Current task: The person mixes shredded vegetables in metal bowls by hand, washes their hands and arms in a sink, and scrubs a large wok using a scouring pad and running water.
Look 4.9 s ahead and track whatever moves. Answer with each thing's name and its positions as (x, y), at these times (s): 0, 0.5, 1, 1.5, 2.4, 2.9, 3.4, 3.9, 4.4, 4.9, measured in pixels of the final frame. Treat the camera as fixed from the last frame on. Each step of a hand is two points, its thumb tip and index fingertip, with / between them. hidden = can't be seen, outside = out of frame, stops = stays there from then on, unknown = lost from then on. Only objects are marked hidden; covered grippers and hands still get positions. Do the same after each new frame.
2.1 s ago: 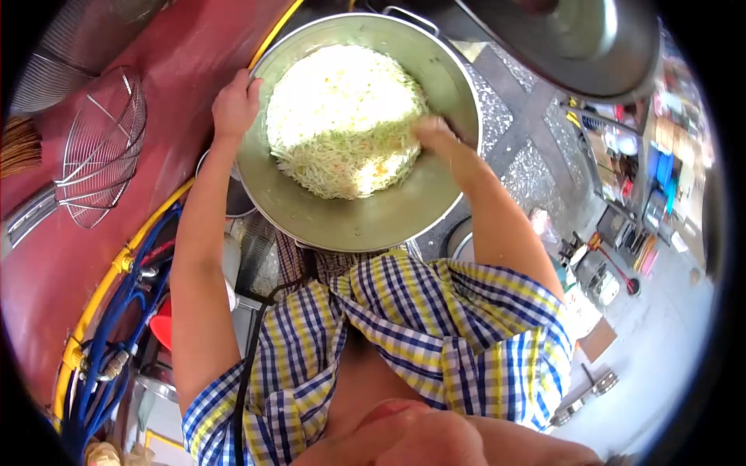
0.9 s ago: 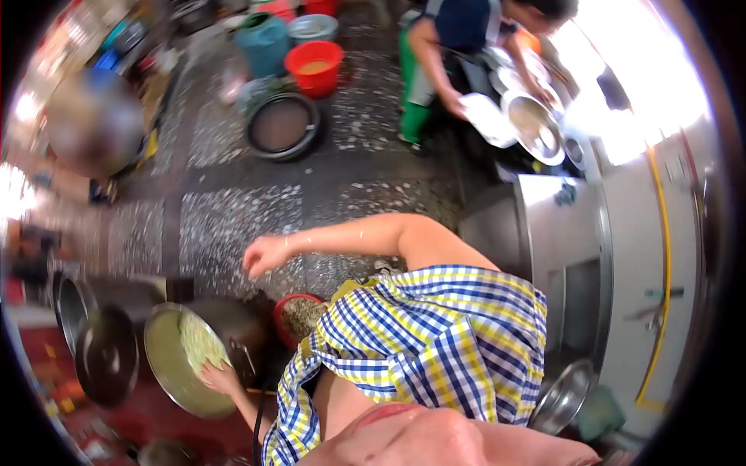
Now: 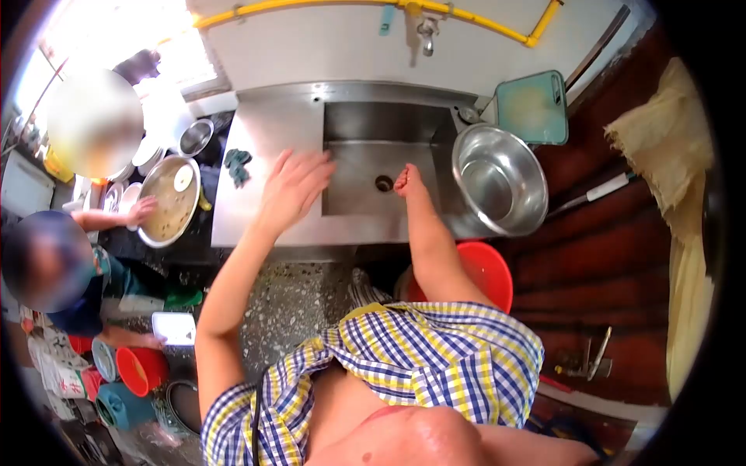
left hand: (319, 183)/(326, 167) (451, 85)/(449, 74) (504, 128)/(502, 109) (393, 121)/(402, 117) (416, 154)/(415, 151) (425, 152)/(425, 155) (474, 251)/(469, 227) (489, 308)/(486, 315) (478, 282)/(482, 306) (481, 367)/(481, 370)
right hand: (408, 167)/(409, 178) (400, 145)/(396, 143) (422, 167)/(420, 186) (427, 138)/(416, 156) (406, 146)/(386, 141) (381, 171)/(359, 167) (479, 208)/(482, 206) (490, 261)/(484, 260) (471, 257)/(471, 258) (456, 264)/(456, 264)

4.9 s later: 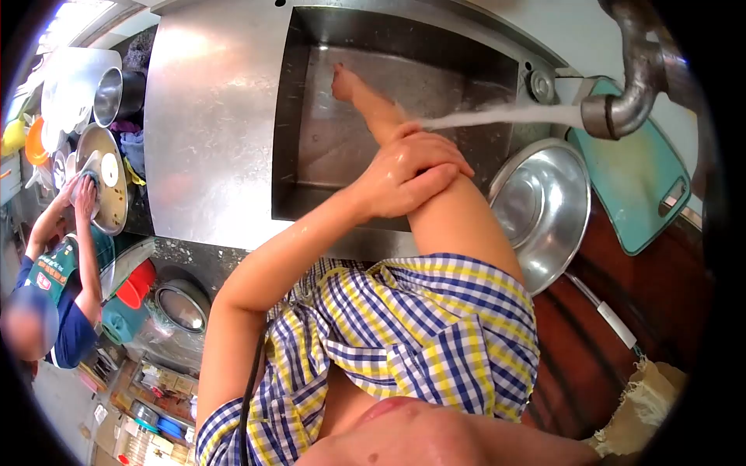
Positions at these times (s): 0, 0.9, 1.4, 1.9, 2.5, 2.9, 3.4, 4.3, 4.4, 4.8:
left hand: (453, 174)/(460, 170) outside outside (336, 63)/(338, 60) (305, 314)/(304, 319) (241, 382)/(240, 381) (342, 382)/(349, 382) (214, 426)/(213, 424) (248, 400)/(250, 402) (253, 419)/(253, 418)
right hand: (345, 91)/(346, 90) (347, 20)/(341, 15) (346, 14)/(343, 9) (381, 63)/(380, 58) (260, 118)/(263, 118) (231, 196)/(233, 194) (194, 276)/(193, 272) (104, 257)/(107, 258) (151, 257)/(151, 249) (98, 370)/(102, 373)

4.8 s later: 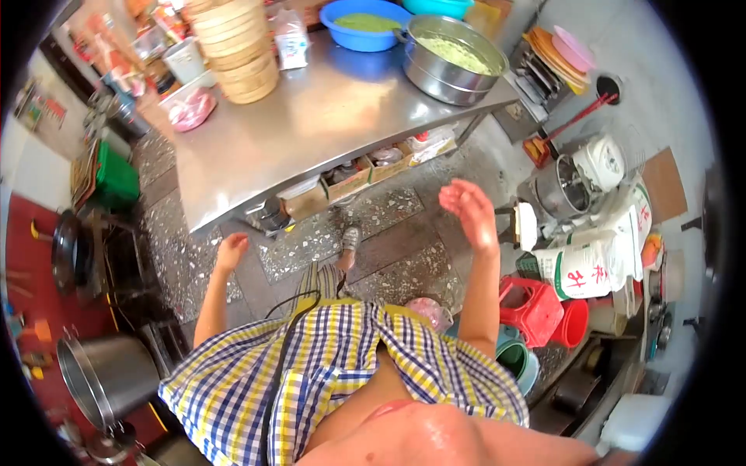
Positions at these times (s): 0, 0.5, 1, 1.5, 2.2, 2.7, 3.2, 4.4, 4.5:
steel pot of chopped vegetables: (453, 61) (453, 61) (443, 53) (435, 65) (417, 68) (456, 61) (465, 44) (481, 33) (497, 43)
left hand: (247, 241)/(247, 237) (339, 124)/(338, 103) (341, 107)/(301, 95) (333, 108)/(317, 89) (353, 105)/(324, 88) (375, 115)/(360, 89) (390, 118)/(375, 90) (339, 201)/(333, 196) (336, 206)/(330, 201)
right hand: (461, 197)/(452, 187) (470, 207)/(469, 200) (470, 62)/(457, 77) (372, 111)/(357, 122) (417, 121)/(404, 124) (450, 96)/(449, 92) (474, 44)/(450, 44) (486, 85)/(478, 58) (483, 89)/(477, 61)

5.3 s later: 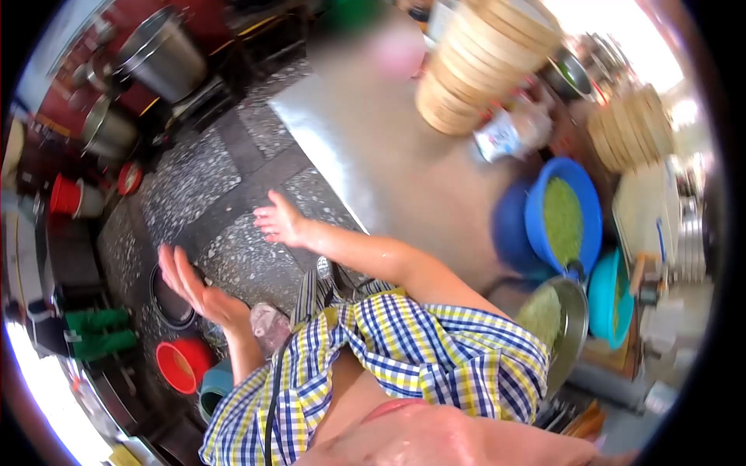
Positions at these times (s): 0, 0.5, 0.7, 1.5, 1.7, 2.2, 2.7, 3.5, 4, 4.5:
large black wok: (129, 31) (129, 31) (129, 31) (129, 31) (129, 31) (129, 31) (121, 41) (132, 79) (45, 82) (101, 43)
left hand: (219, 277)/(191, 244) (216, 281)/(189, 273) (214, 243)/(191, 226) (175, 235)/(169, 232) (181, 195)/(176, 192) (193, 93)/(184, 87) (167, 94)/(171, 88) (162, 137)/(164, 140) (108, 160)/(112, 163) (101, 163)/(103, 165)
right hand: (269, 194)/(254, 216) (217, 197)/(214, 225) (191, 205)/(184, 244) (248, 104)/(244, 117) (290, 90)/(285, 97) (362, 59)/(358, 63) outside/(333, 2) (284, 28)/(285, 36) outside/(221, 9) outside/(244, 1)

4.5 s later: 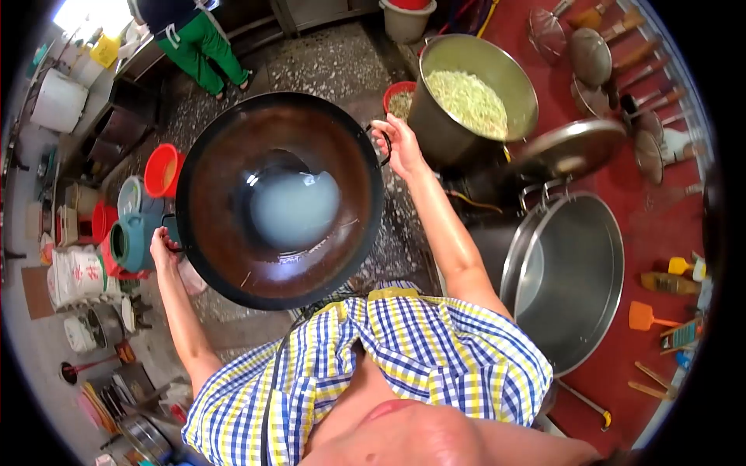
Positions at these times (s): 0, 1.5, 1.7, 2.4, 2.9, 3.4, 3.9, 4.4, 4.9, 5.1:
large black wok: (280, 200) (414, 4) outside (388, 30) (175, 87) (180, 86) (184, 92) (183, 85) (182, 82) (180, 80)
metal spray nozzle on blue hose: hidden hidden hidden hidden (133, 74) (169, 85) (166, 92) (174, 87) (162, 84) (159, 78)
left hand: (164, 224)/(167, 228) (384, 25)/(384, 28) (382, 10)/(381, 12) (373, 50)/(372, 57) (178, 108)/(179, 110) (181, 110)/(182, 111) (185, 115)/(185, 117) (184, 110)/(185, 110) stops
right hand: (397, 114)/(383, 122) (499, 121)/(497, 126) (520, 27)/(518, 31) unknown

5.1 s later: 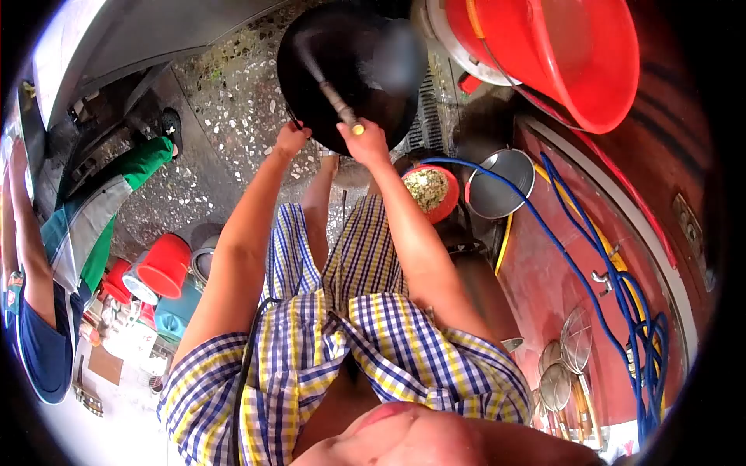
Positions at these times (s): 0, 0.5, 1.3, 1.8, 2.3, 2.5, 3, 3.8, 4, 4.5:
large black wok: (350, 78) (331, 80) (335, 168) stops
metal spray nozzle on blue hose: (342, 108) (373, 155) (668, 365) hidden hidden hidden hidden hidden hidden hidden
steel wool scouring pad: hidden hidden hidden hidden hidden hidden hidden (225, 64) (271, 147) (319, 118)
left hand: (311, 128)/(305, 125) (282, 134)/(278, 134) (308, 256)/(309, 253) (196, 294)/(199, 289) (169, 273)/(173, 265) (120, 240)/(117, 222) unknown
right hand: (347, 120)/(361, 124) (377, 172)/(393, 171) (632, 316)/(634, 315) unknown

